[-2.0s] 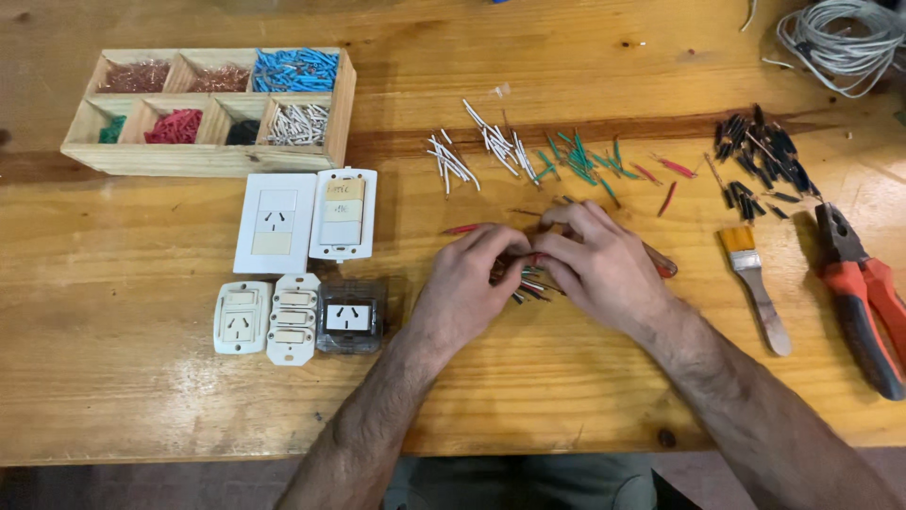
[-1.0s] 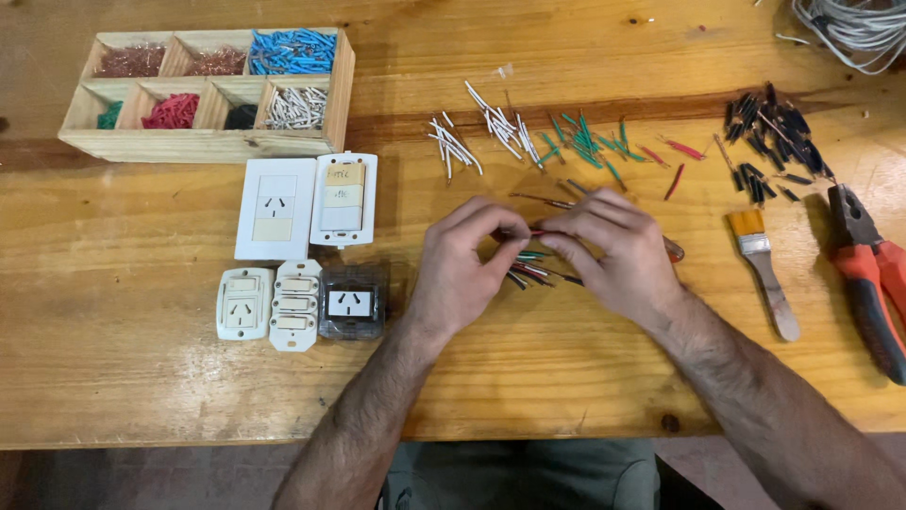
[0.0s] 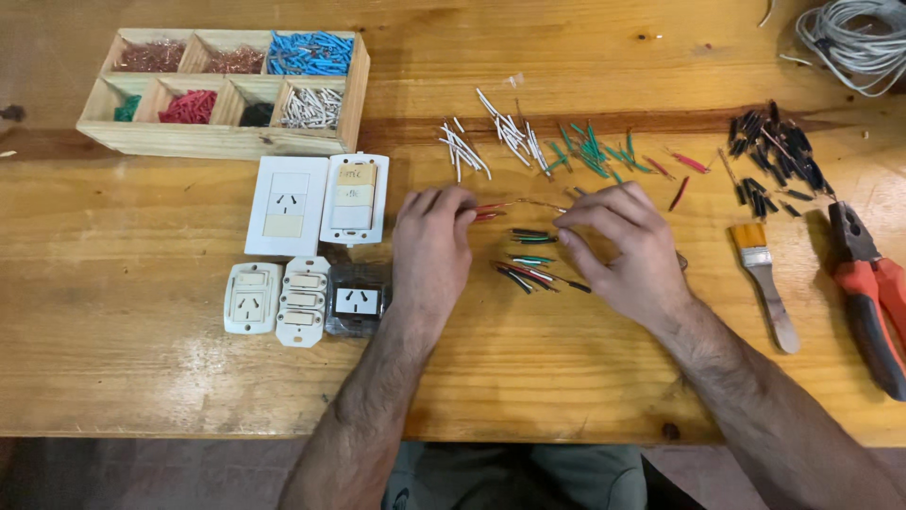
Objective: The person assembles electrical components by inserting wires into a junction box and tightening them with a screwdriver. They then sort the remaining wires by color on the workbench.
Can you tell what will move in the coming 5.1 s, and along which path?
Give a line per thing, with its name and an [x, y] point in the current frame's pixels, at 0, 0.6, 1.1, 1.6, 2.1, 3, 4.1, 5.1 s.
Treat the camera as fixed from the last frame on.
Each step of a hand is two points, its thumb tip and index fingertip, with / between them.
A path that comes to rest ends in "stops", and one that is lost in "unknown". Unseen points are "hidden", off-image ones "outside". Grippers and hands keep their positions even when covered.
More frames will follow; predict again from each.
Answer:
bunch of black wire pieces: [517, 279] [517, 279] [517, 279] [517, 279] [517, 279] [517, 279] [517, 279] [523, 299]
left hand: [472, 212]/[471, 202] [486, 221]/[480, 213] [477, 217]/[470, 208] [504, 255]/[497, 253] [490, 267]/[493, 254] [454, 227]/[449, 224] [506, 281]/[506, 266] [496, 295]/[497, 289]
right hand: [560, 230]/[558, 223] [558, 235]/[556, 229] [552, 275]/[546, 262] [552, 293]/[559, 285] [552, 283]/[559, 279] [554, 263]/[558, 262] [577, 280]/[592, 269] [548, 280]/[543, 260]

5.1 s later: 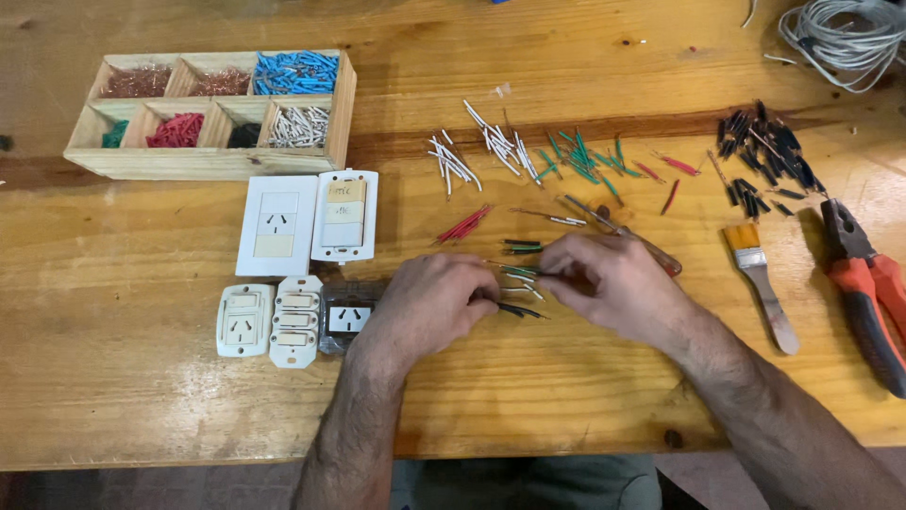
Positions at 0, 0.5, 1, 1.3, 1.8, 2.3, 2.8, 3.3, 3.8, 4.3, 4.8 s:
short white wire pieces: [524, 289] [522, 287] [520, 285] [521, 290] [519, 283] [522, 286] [524, 285] [531, 287] [556, 221] stops
left hand: [492, 306]/[493, 300] [503, 315]/[511, 289] [495, 291]/[495, 286] [501, 288]/[501, 278] [503, 292]/[503, 282] [509, 295]/[502, 280] [505, 294]/[502, 285] [517, 294]/[512, 280] [522, 270]/[521, 245] [516, 273]/[522, 249] [514, 269]/[517, 254]
right hand: [544, 289]/[538, 269] [527, 310]/[528, 308] [538, 305]/[547, 291] [542, 288]/[549, 283] [534, 288]/[536, 286] [533, 295]/[540, 287] [537, 289]/[550, 280] [542, 291]/[554, 282] [567, 224]/[579, 216] [564, 217]/[566, 209] [545, 272]/[539, 253]

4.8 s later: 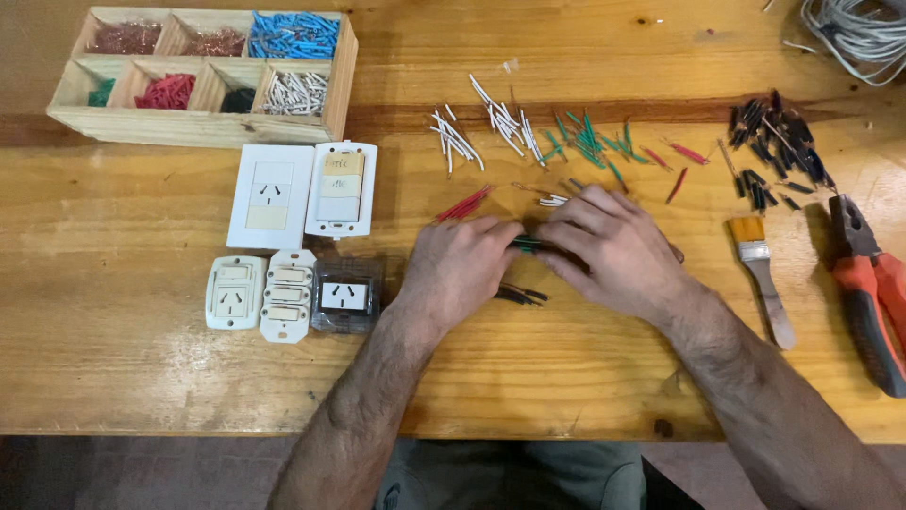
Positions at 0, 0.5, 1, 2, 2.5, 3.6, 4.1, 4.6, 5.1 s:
small bunch of green wire pieces: [527, 245] [525, 244] [530, 238] [511, 258] [541, 243] stops
left hand: [512, 251]/[516, 235] [499, 248]/[504, 232] [498, 250]/[504, 233] [490, 241]/[497, 234] [494, 247]/[502, 236] [511, 314]/[523, 272] [509, 293]/[518, 268] [512, 289]/[520, 265] [508, 282]/[511, 271]
right hand: [543, 254]/[538, 234] [543, 243]/[545, 236] [551, 241]/[561, 233] [524, 260]/[529, 256] [555, 244]/[562, 239] [534, 274]/[539, 271] [532, 294]/[539, 286] [532, 293]/[546, 274] [529, 290]/[547, 280]

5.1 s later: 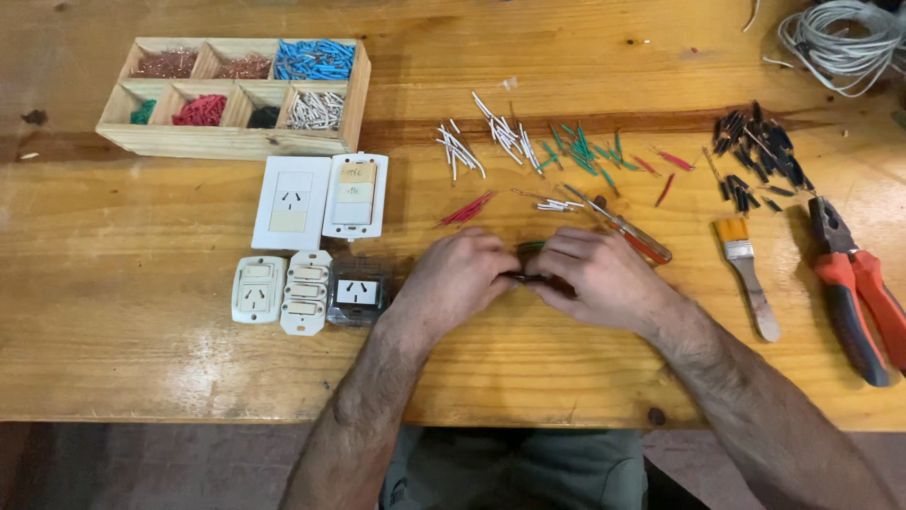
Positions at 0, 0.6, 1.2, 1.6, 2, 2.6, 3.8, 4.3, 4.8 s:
bunch of black wire pieces: [524, 278] [525, 284] [522, 279] [519, 278] [516, 281] [523, 279] [761, 156] hidden hidden
left hand: [510, 282]/[513, 272] [509, 282]/[501, 285] [503, 275]/[499, 279] [504, 279]/[497, 280] [505, 275]/[495, 280] [508, 274]/[500, 281] [543, 254]/[541, 253] [494, 220]/[495, 209] [479, 227]/[465, 204]
right hand: [529, 287]/[545, 278] [531, 287]/[547, 282] [528, 280]/[537, 279] [526, 279]/[533, 276] [524, 283]/[539, 287] [530, 280]/[547, 288] [760, 158]/[772, 160] [774, 140]/[785, 142] [563, 228]/[565, 226]

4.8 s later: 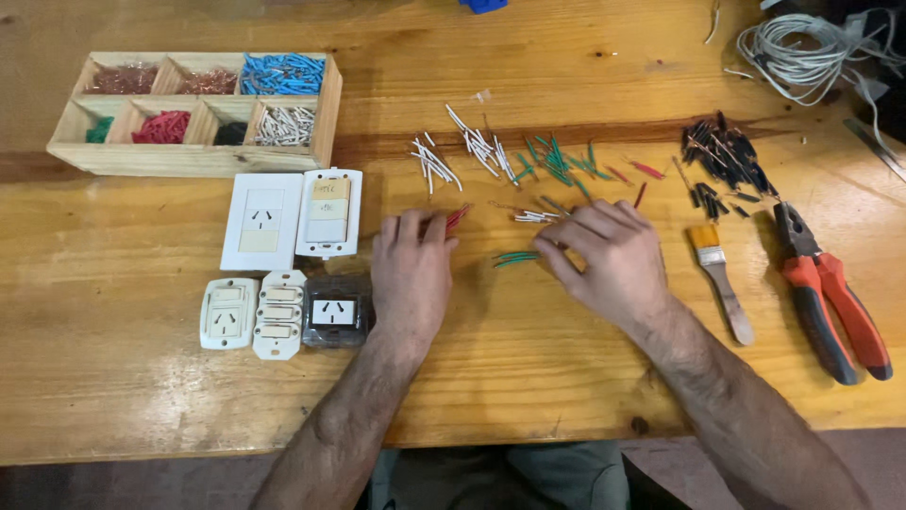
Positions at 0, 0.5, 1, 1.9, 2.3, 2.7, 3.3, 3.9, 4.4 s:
bunch of red wire pieces: [453, 218] [462, 229] [464, 230] [461, 230] [467, 231] [465, 226] [484, 215] [638, 173] [647, 172]
left hand: [458, 241]/[442, 218] [448, 236]/[439, 230] [452, 243]/[440, 233] [440, 240]/[441, 242] [447, 242]/[445, 241] [444, 237]/[443, 235] [470, 221]/[463, 222] [624, 170]/[629, 167] [636, 160]/[663, 149]
right hand: [541, 241]/[542, 239] [526, 258]/[531, 257] [529, 258]/[530, 259] [525, 259]/[527, 259] [522, 262]/[524, 263] [532, 256]/[538, 251] [647, 194]/[649, 185] [653, 179]/[658, 171] [660, 181]/[663, 178]

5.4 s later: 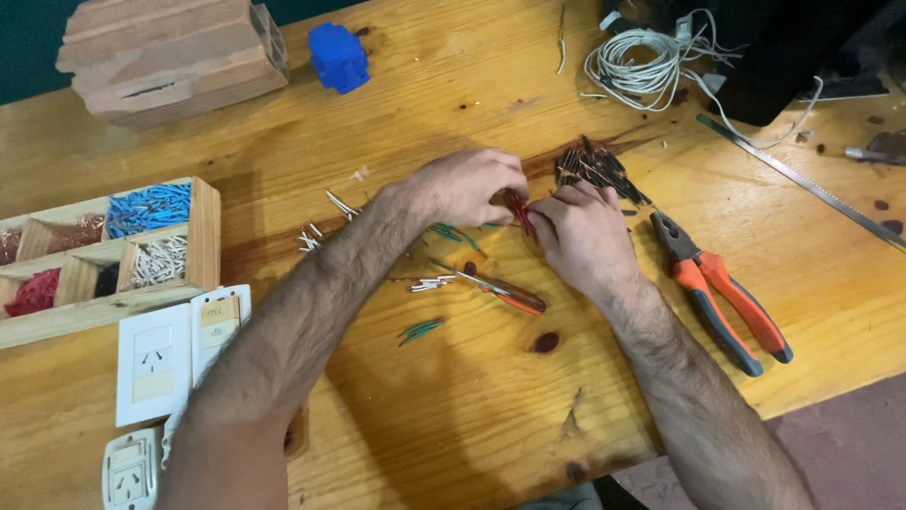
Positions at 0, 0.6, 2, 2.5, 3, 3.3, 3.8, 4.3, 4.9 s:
left hand: [512, 220]/[523, 203] [503, 220]/[518, 200] [455, 223]/[467, 220] [410, 231]/[434, 212] [425, 231]/[440, 215] [416, 217]/[434, 200] [433, 220]/[458, 206] stops
right hand: [530, 217]/[536, 216] [530, 218]/[536, 215] [508, 227]/[512, 222] [468, 231]/[471, 215] [456, 239]/[461, 222] [464, 229]/[464, 218] [461, 253]/[461, 226] [460, 255]/[461, 220] [462, 239]/[460, 220]

